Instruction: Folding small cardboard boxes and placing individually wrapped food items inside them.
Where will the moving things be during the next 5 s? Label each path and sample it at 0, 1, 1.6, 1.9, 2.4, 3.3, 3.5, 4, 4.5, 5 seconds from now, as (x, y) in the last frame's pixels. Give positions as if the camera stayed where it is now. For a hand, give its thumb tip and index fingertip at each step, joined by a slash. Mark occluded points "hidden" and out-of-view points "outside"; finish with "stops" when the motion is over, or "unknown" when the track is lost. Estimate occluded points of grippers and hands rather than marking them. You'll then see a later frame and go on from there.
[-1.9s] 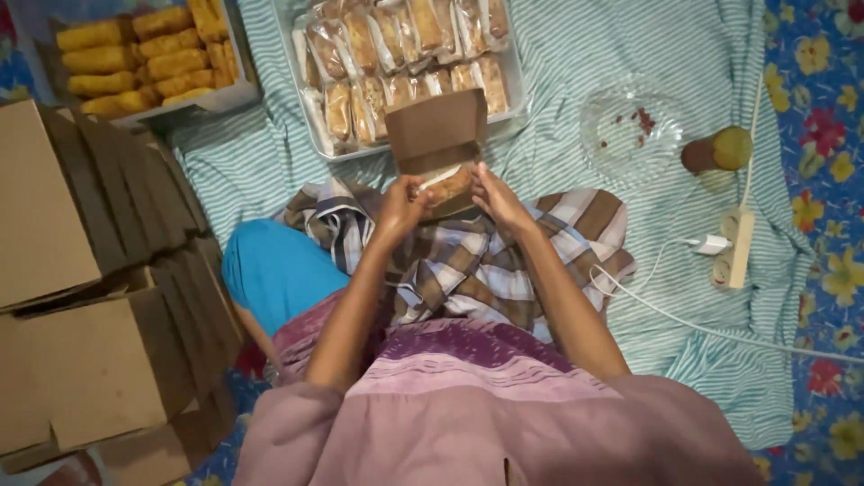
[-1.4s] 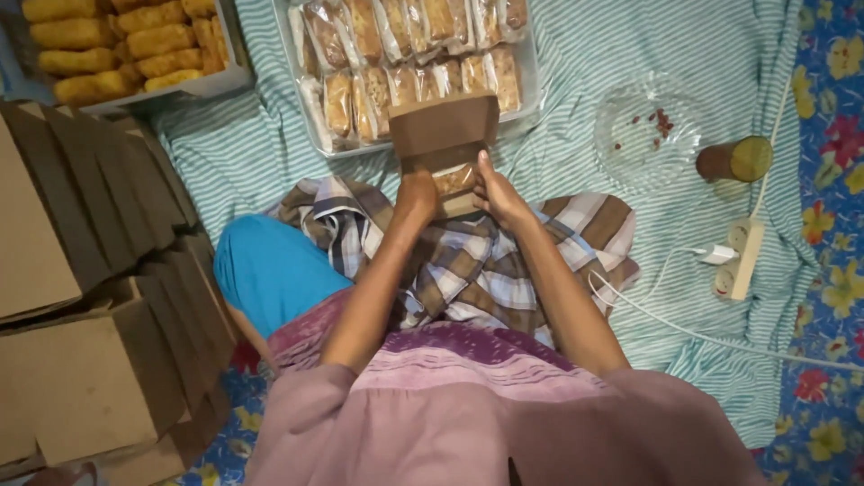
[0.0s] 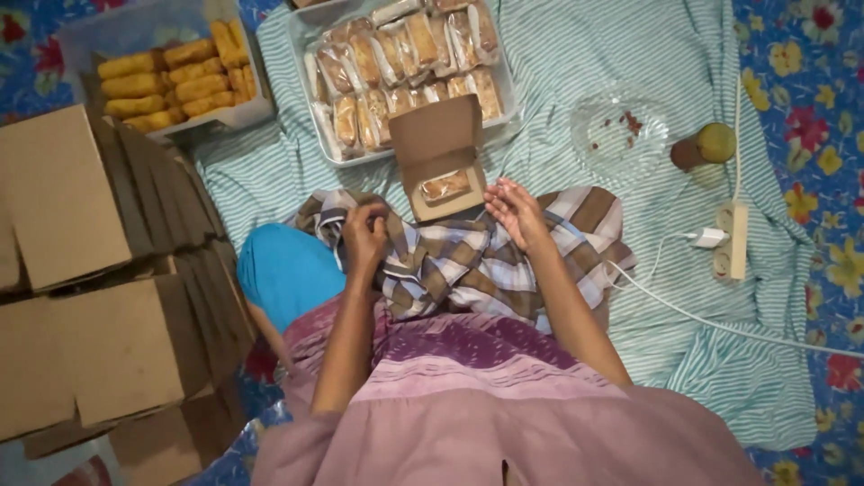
brown and white plaid cloth: (466, 265) (466, 265) (466, 265) (466, 265) (466, 265) (470, 256) (469, 235) (436, 296) (431, 347) (437, 315)
left hand: (383, 221)/(383, 212) (289, 294)/(268, 287) (291, 349)/(304, 343) (327, 335)/(314, 310) (336, 301)/(331, 266) (328, 245)/(341, 226) (338, 253)/(361, 222) outside/(307, 440) outside (427, 224)/(409, 210)
right hand: (506, 188)/(501, 180) (501, 202)/(494, 191) (498, 209)/(491, 197) (499, 211)/(491, 198) (508, 210)/(499, 193) (525, 209)/(521, 192) (632, 195)/(609, 173) (530, 207)/(521, 174) (333, 348)/(298, 268) (421, 290)/(414, 253)

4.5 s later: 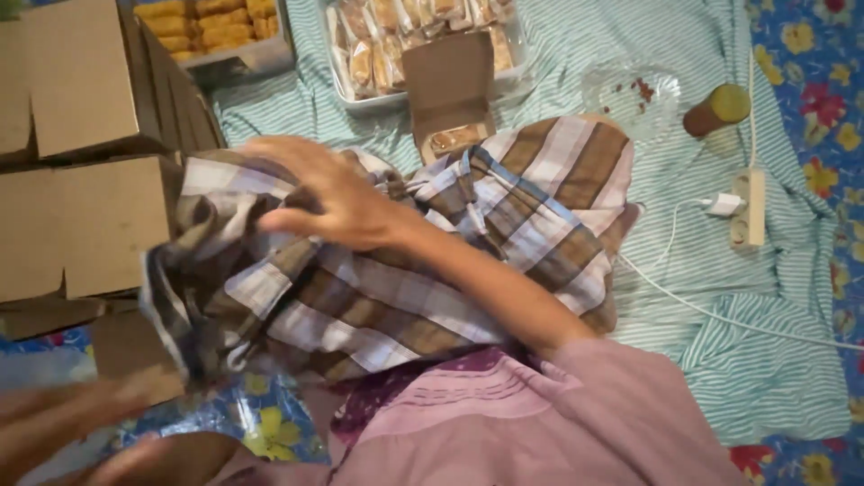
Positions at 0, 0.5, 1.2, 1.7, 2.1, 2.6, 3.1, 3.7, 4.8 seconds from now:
plastic-wrapped pastry: (455, 139) (455, 139) (455, 139) (455, 139) (466, 124) (466, 126) (463, 128) (463, 128) hidden
small brown cardboard box: (452, 124) (452, 124) (452, 124) (455, 81) (460, 91) (458, 87) (458, 92) (459, 80) (455, 84)
brown and white plaid cloth: (391, 277) (411, 266) (413, 229) (428, 216) stops
left hand: (173, 448)/(165, 378) (400, 157)/(383, 142) (400, 117)/(393, 119) (443, 134)/(440, 136) (451, 146)/(454, 135) (459, 141)/(452, 137) (417, 49)/(402, 26) (415, 86)/(412, 51) (443, 146)/(431, 112)
right hand: (271, 227)/(247, 151) (393, 232)/(391, 198) (427, 174)/(431, 175) (486, 128)/(488, 111) (471, 138)/(469, 107) (475, 133)/(474, 115) (505, 129)/(515, 104) (499, 119)/(499, 87) (501, 100)/(495, 92)

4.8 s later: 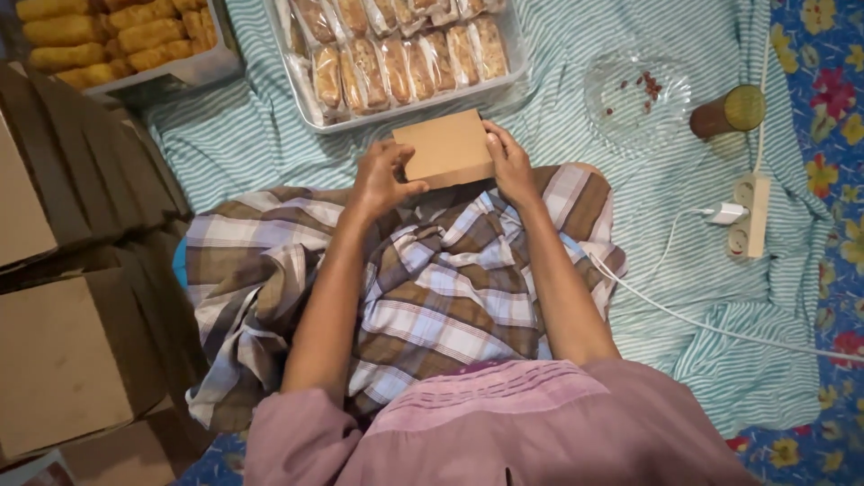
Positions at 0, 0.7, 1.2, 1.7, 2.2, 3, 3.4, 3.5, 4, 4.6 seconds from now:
left hand: (427, 189)/(411, 149) (422, 192)/(413, 155) (421, 193)/(410, 166) (421, 199)/(409, 165) (418, 190)/(412, 172) (421, 205)/(410, 169) (425, 194)/(411, 169) (432, 194)/(420, 170) (470, 184)/(479, 162) (468, 177)/(474, 171)
right hand: (490, 137)/(483, 122) (491, 177)/(487, 116) (490, 178)/(488, 120) (496, 171)/(493, 125) (478, 185)/(484, 131) (483, 167)/(483, 133) (488, 163)/(481, 135) (486, 166)/(481, 135) (480, 169)/(480, 133) (479, 172)/(481, 133)

